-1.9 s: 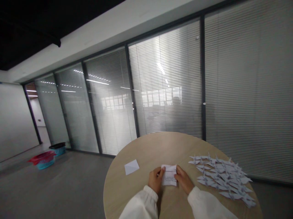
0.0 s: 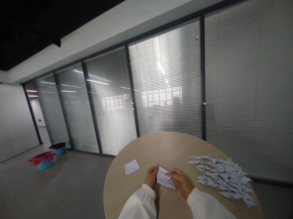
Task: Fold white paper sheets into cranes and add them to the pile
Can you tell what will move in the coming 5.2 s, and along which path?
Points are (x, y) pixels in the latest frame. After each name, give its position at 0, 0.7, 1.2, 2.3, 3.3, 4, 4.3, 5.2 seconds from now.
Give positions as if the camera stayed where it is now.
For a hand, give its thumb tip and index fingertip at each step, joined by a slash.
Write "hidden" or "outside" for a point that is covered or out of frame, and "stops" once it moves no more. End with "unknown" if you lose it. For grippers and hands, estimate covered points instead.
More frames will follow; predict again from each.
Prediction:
folded white paper with printed text: (165, 178) (165, 179) (167, 182) (167, 185) (168, 186) (167, 185) (167, 182) (167, 186)
left hand: (159, 165)/(162, 172) (162, 167)/(163, 173) (166, 169)/(165, 173) (165, 168)/(166, 175) (168, 170)/(165, 176) (165, 168)/(163, 174) (164, 166)/(162, 173) (168, 175)/(166, 172)
right hand: (171, 177)/(165, 174) (171, 178)/(164, 175) (170, 173)/(168, 171) (168, 179)/(168, 183) stops

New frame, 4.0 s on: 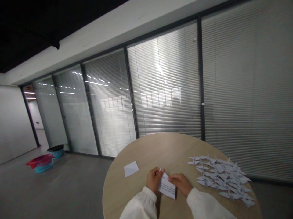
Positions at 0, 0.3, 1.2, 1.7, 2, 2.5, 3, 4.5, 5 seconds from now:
folded white paper with printed text: (167, 186) (166, 183) (167, 188) (167, 187) (166, 182) (168, 180) (171, 185) (168, 174) (169, 174)
left hand: (165, 169)/(163, 176) (163, 168)/(161, 175) (168, 176)/(165, 173) (165, 170)/(166, 176) (161, 166)/(164, 173) (162, 167)/(165, 172) (170, 177)/(170, 182) (169, 175)/(167, 178) (169, 176)/(168, 180)
right hand: (168, 178)/(169, 186) (169, 177)/(170, 185) (168, 178)/(169, 186) (168, 178)/(171, 186) (170, 176)/(171, 182) (172, 171)/(172, 177) (172, 172)/(171, 173) (171, 175)/(173, 177) (171, 176)/(173, 167)

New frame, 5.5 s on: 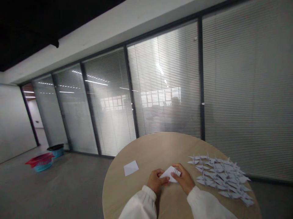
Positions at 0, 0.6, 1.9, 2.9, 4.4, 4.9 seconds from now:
left hand: (170, 178)/(167, 176) (164, 168)/(163, 170) (160, 165)/(161, 170) (164, 169)/(166, 174) (170, 173)/(172, 183) (168, 173)/(169, 185)

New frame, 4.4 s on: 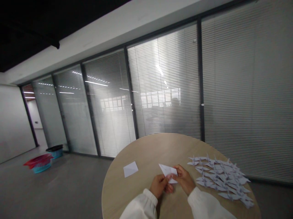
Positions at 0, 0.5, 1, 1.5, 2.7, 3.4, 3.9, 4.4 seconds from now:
folded white paper with printed text: (169, 172) (169, 172) (170, 171) (169, 172) (168, 173) (169, 182) (167, 176) (165, 174)
left hand: (170, 174)/(172, 184) (168, 174)/(169, 187) (168, 174)/(167, 184) (164, 170)/(164, 179) (164, 170)/(166, 169) (166, 174)/(167, 175) (163, 169)/(163, 174) (161, 167)/(161, 171)
right hand: (171, 175)/(173, 171) (170, 174)/(172, 170) (171, 174)/(172, 169) (171, 174)/(171, 171) (172, 174)/(169, 173) (170, 174)/(170, 173) (170, 178)/(168, 173) (171, 176)/(168, 175)

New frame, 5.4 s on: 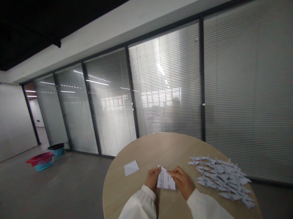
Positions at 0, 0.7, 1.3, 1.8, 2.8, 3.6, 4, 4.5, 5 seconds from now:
folded white paper with printed text: (165, 179) (164, 179) (164, 178) (164, 180) (167, 186) (166, 188) (167, 186) stops
left hand: (161, 166)/(165, 174) (161, 167)/(165, 171) (161, 166)/(164, 172) (163, 169)/(162, 172) (167, 170)/(167, 173) (164, 167)/(164, 177) (168, 173)/(166, 177) stops
right hand: (172, 176)/(166, 172) (172, 178)/(164, 176) (172, 179)/(164, 176) (171, 180)/(165, 176) (167, 180)/(169, 184) stops

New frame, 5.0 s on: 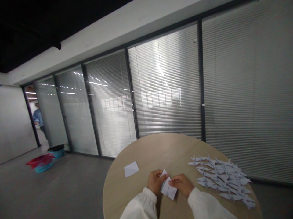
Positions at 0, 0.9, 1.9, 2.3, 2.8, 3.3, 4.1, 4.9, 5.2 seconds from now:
left hand: (170, 175)/(166, 179) (169, 177)/(166, 176) (169, 177)/(166, 176) (169, 177)/(167, 177) (168, 174)/(165, 179) (165, 171)/(165, 179) (163, 169)/(165, 176) (169, 176)/(167, 181) (169, 178)/(168, 183)
right hand: (168, 182)/(169, 187) (168, 181)/(169, 187) (168, 181)/(168, 186) (167, 182)/(170, 189) (167, 183)/(169, 189) (167, 183)/(169, 188) (167, 180)/(168, 186) (172, 172)/(173, 177) (171, 173)/(169, 170)

